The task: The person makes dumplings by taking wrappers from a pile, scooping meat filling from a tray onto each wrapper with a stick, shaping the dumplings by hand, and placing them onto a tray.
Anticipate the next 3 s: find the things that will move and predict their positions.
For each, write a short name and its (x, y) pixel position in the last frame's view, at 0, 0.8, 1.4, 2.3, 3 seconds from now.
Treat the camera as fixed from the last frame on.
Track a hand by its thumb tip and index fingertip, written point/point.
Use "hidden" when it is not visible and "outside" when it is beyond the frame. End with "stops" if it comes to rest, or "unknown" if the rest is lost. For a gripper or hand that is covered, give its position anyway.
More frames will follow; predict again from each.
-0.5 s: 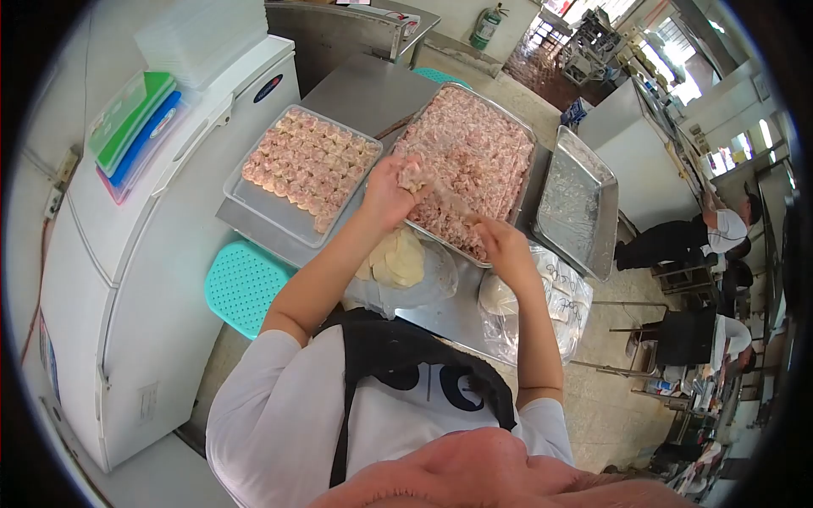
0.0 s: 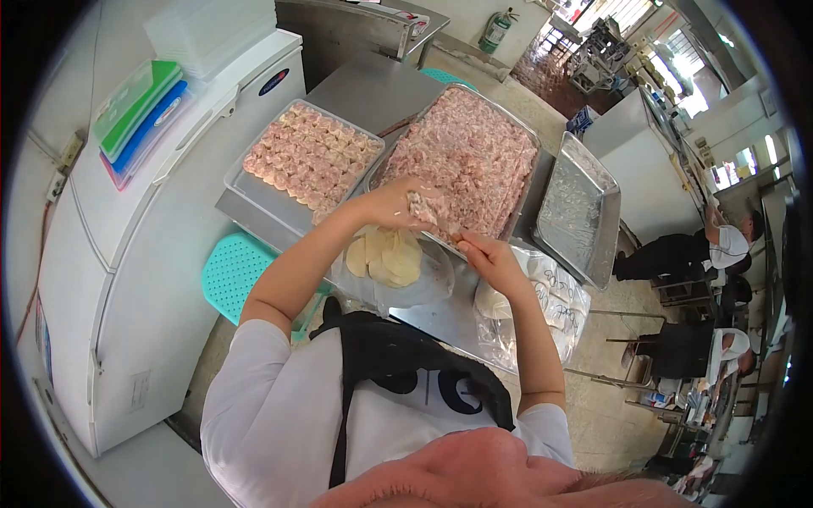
meat-filled dumpling wrapper: (418, 204) (419, 199) (418, 196) (422, 200) (444, 224)
brown wooden filling stick: (445, 230) (443, 228) (482, 239) (493, 263) (493, 263)
left hand: (430, 223)/(439, 196) (428, 216)/(438, 196) (430, 213)/(439, 185) (440, 217)/(432, 207) (459, 241)/(451, 229)
right hand: (464, 241)/(458, 237) (462, 241)/(458, 233) (492, 246)/(489, 240) (489, 336)/(500, 326) (512, 370)/(517, 365)

